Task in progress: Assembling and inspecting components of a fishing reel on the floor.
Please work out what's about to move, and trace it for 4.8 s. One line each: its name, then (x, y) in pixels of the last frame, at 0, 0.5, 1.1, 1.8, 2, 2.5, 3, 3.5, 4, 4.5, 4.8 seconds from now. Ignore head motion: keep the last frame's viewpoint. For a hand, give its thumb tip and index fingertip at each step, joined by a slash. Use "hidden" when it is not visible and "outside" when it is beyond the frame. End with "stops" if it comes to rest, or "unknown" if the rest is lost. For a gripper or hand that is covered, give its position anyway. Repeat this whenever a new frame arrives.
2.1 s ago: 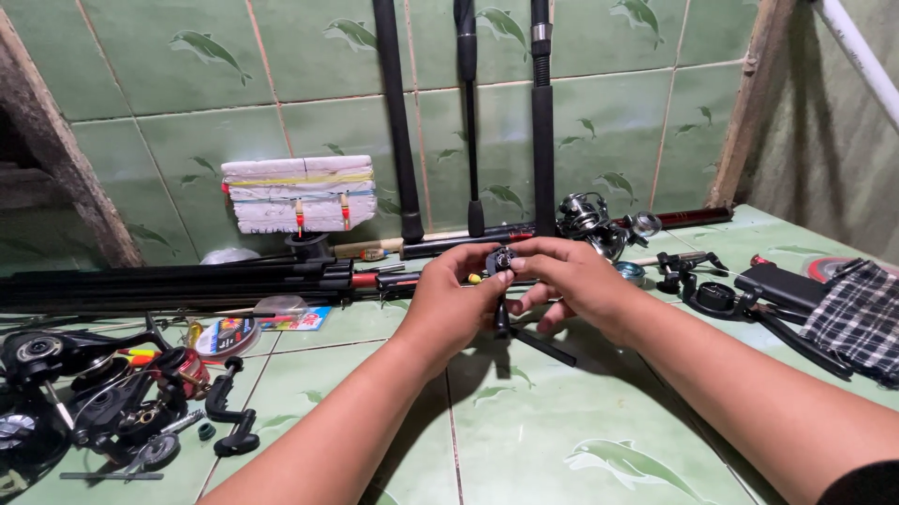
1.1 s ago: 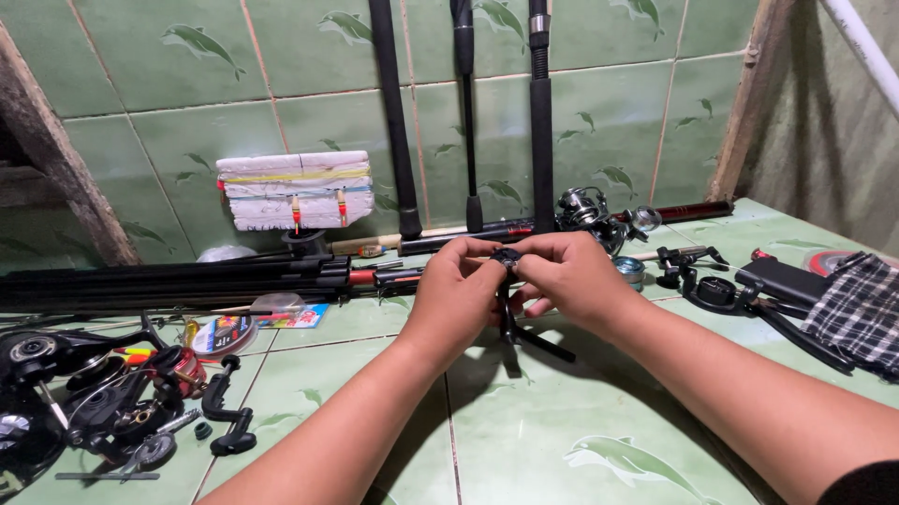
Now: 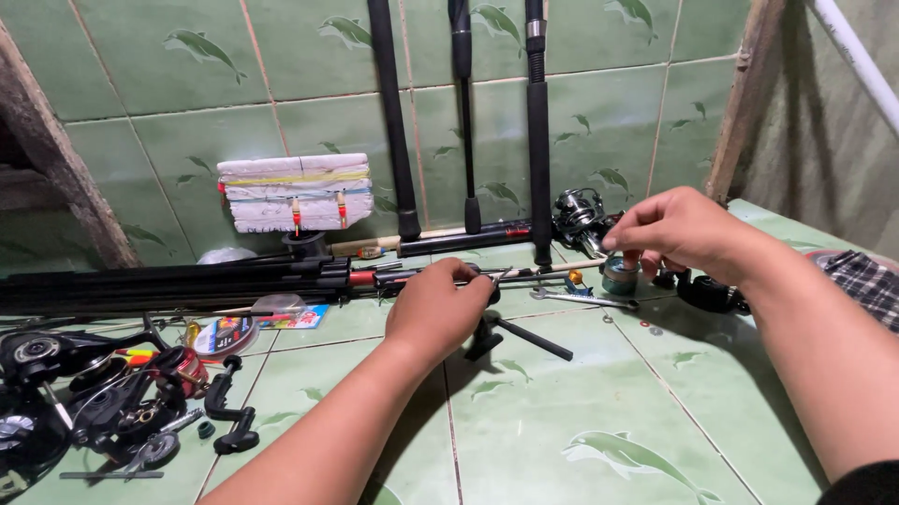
left hand: (483, 285)/(478, 291) (509, 272)/(492, 272) (691, 271)/(692, 279) (708, 280)/(709, 289) (706, 281)/(704, 291) (704, 285)/(706, 291) (706, 285)/(712, 295) (687, 273)/(697, 281) (693, 285)/(702, 289) (696, 287)/(706, 295) (697, 290)/(708, 296)
right hand: (615, 246)/(615, 254) (697, 220)/(711, 230) (757, 264)/(747, 271) (734, 279)/(753, 277) (729, 283)/(756, 276) (726, 287)/(756, 281) (722, 284)/(751, 278) (734, 269)/(769, 269) (719, 283)/(749, 279) (715, 282)/(745, 281) (711, 277)/(735, 280)

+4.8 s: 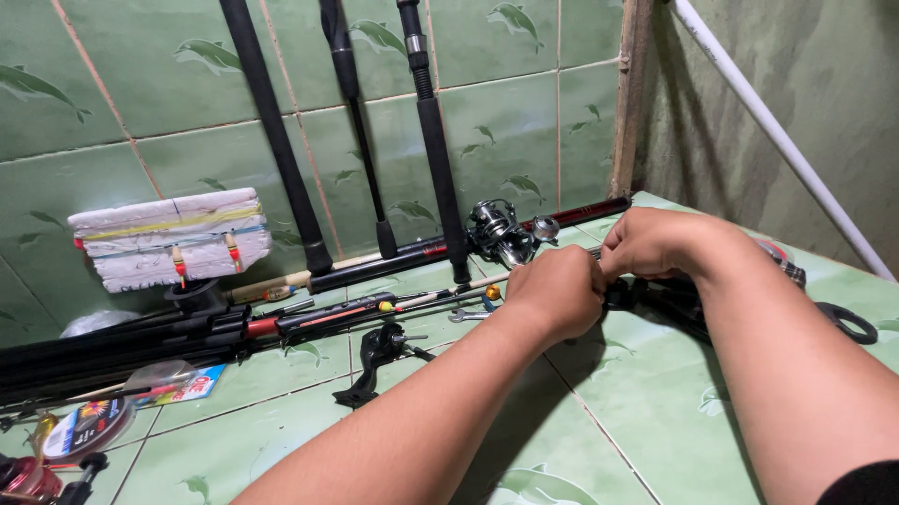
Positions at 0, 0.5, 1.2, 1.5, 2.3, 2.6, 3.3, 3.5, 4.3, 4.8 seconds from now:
black reel rotor with bail wire: (618, 296) (618, 296) (618, 296) (604, 293) (599, 295) (600, 301) (588, 303) stops
left hand: (589, 296)/(601, 300) (595, 277)/(588, 264) (556, 283)/(553, 282) (552, 287)/(550, 287) (511, 269)/(514, 260) (482, 263)/(483, 257) (561, 303)/(566, 307) (555, 302)/(561, 308) (543, 316)/(548, 322) (549, 318)/(552, 325)
right hand: (605, 279)/(625, 279) (597, 261)/(631, 257) (610, 272)/(649, 262) (614, 298)/(621, 292) (607, 300)/(612, 292) (613, 258)/(639, 264) (592, 267)/(589, 279) (588, 269)/(583, 276) (581, 297)/(561, 272) (579, 310)/(572, 277)

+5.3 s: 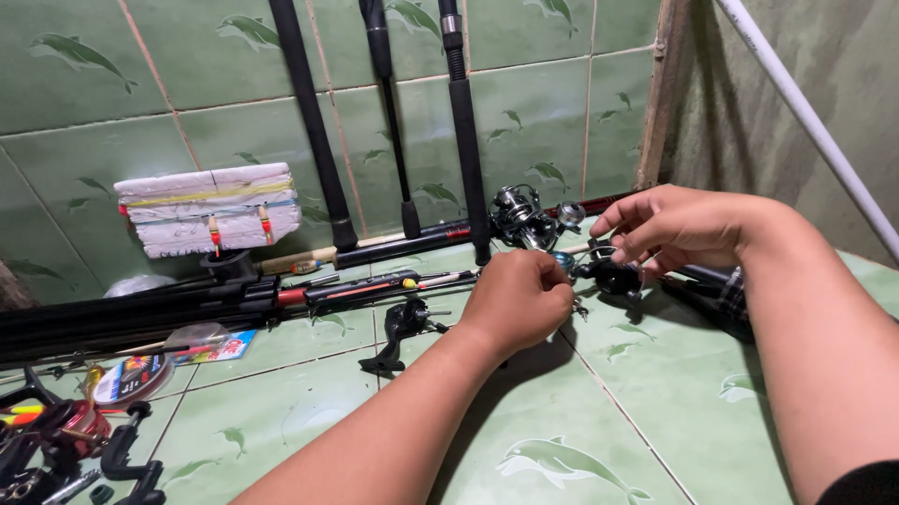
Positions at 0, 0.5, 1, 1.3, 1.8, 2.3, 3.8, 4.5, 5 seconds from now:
black reel rotor with bail wire: (617, 279) (611, 280) (610, 280) (604, 284) (600, 286) (598, 284) (591, 277) (598, 271) (632, 278)
left hand: (559, 293)/(562, 294) (574, 293)/(590, 286) (578, 304)/(594, 284) (581, 298)/(590, 277) (576, 293)/(578, 286) (586, 291)/(578, 289) (586, 287)/(575, 299) (558, 289)/(558, 299) (569, 295)/(580, 311)
right hand: (622, 254)/(596, 240) (619, 250)/(601, 232) (611, 252)/(592, 236) (607, 255)/(589, 236) (600, 259)/(592, 246) (589, 257)/(589, 249) (573, 253)/(587, 250) (597, 248)/(601, 238) (636, 235)/(631, 245)

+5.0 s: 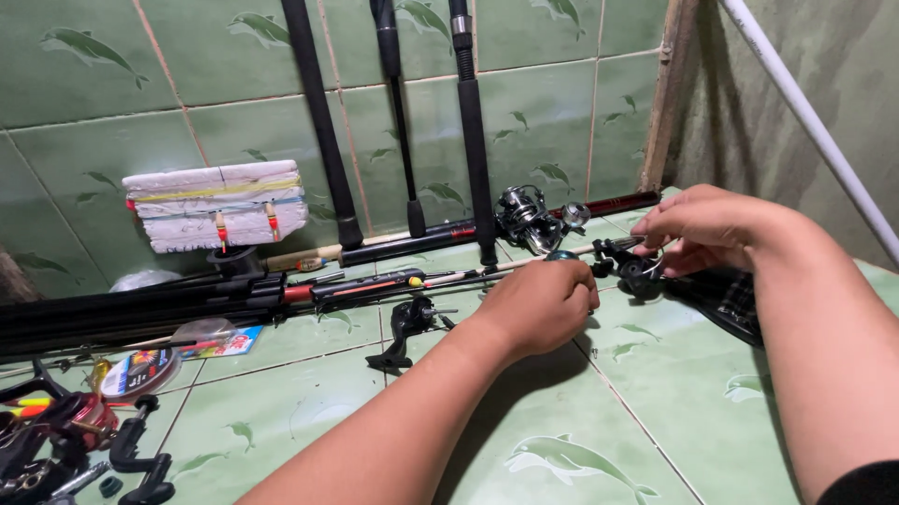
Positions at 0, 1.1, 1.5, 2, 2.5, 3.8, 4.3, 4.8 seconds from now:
black fishing reel body: (409, 323) (409, 323) (409, 323) (409, 323) (409, 323) (409, 323) (409, 323) (403, 351)
tiny metal screw: (594, 351) (594, 351) (590, 328) (585, 304) (582, 283) hidden hidden hidden
left hand: (577, 293)/(588, 310) (558, 307)/(564, 294) (555, 293)/(559, 277) (552, 292)/(555, 279) (553, 294)/(555, 276) (455, 295)/(455, 279) (446, 308)/(448, 300) (408, 297)/(421, 295)
right hand: (644, 235)/(639, 244) (633, 258)/(629, 264) (590, 363)/(598, 348) (587, 356)/(587, 342) (583, 285)/(595, 277) (493, 308)/(499, 302) (470, 318)/(474, 306) (483, 333)/(505, 321)

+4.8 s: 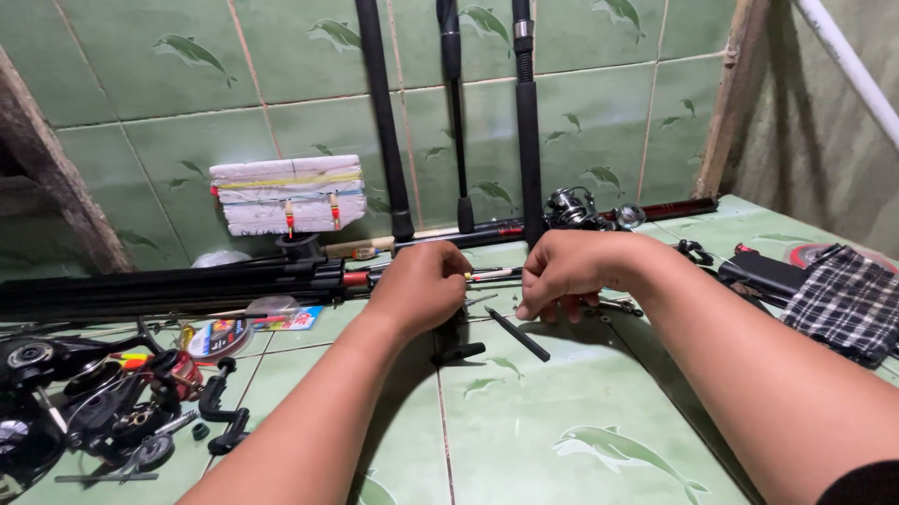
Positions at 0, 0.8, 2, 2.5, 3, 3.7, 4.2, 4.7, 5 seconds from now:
black fishing reel body: (452, 328) (445, 318) (427, 332) (410, 330) stops
slim black screwdriver: (521, 337) (521, 337) (521, 337) (521, 337) (521, 337) (521, 337) (536, 344) (540, 320) (515, 280)
left hand: (456, 281)/(467, 280) (456, 311)/(452, 301) (453, 302)/(465, 279) (461, 261)/(466, 269) (464, 264)/(466, 258) (472, 299)/(476, 295) (489, 335)/(495, 328) (473, 351)/(479, 342) (475, 307)/(478, 302)
right hand: (525, 319)/(547, 309) (511, 305)/(512, 307) (489, 252)/(483, 243) (478, 270)/(471, 255) (475, 260)/(479, 258) (501, 277)/(501, 277) (518, 336)/(537, 327) (530, 311)/(537, 316) (512, 271)/(521, 281)

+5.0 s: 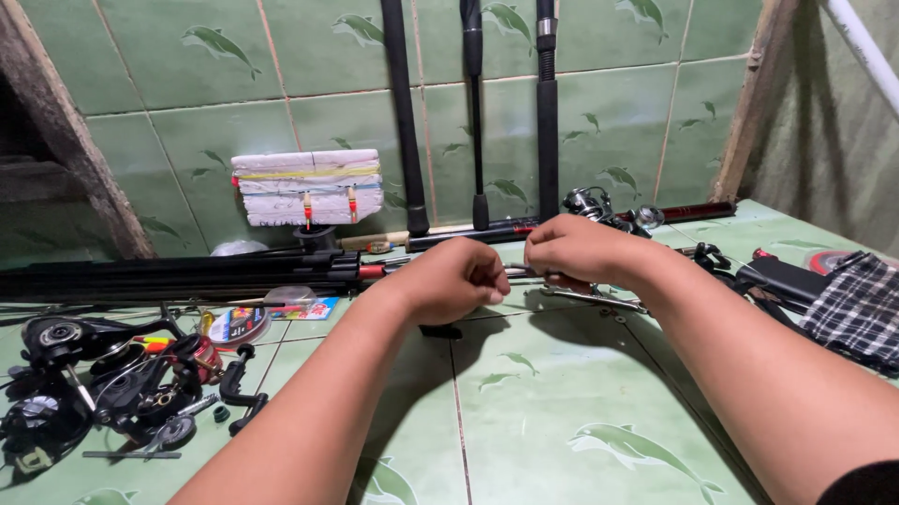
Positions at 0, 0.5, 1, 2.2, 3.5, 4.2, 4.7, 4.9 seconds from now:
black fishing reel body: (441, 330) (441, 330) (441, 330) (441, 330) (441, 330) (441, 330) (459, 292) (461, 291)
slim black screwdriver: (541, 272) (500, 249) (496, 247) (494, 241) (494, 238) (489, 236) hidden hidden
left hand: (496, 300)/(499, 295) (466, 247)/(447, 229) (464, 238)/(444, 224) (463, 232)/(443, 221) (476, 239)/(449, 219) (467, 231)/(442, 220) (465, 313)/(453, 293) (457, 307)/(453, 289)
right hand: (535, 266)/(543, 275) (519, 259)/(509, 260) (516, 259)/(503, 253) (514, 253)/(499, 250) (502, 244)/(488, 233) (504, 243)/(492, 234) (511, 248)/(500, 242) (512, 251)/(498, 247)

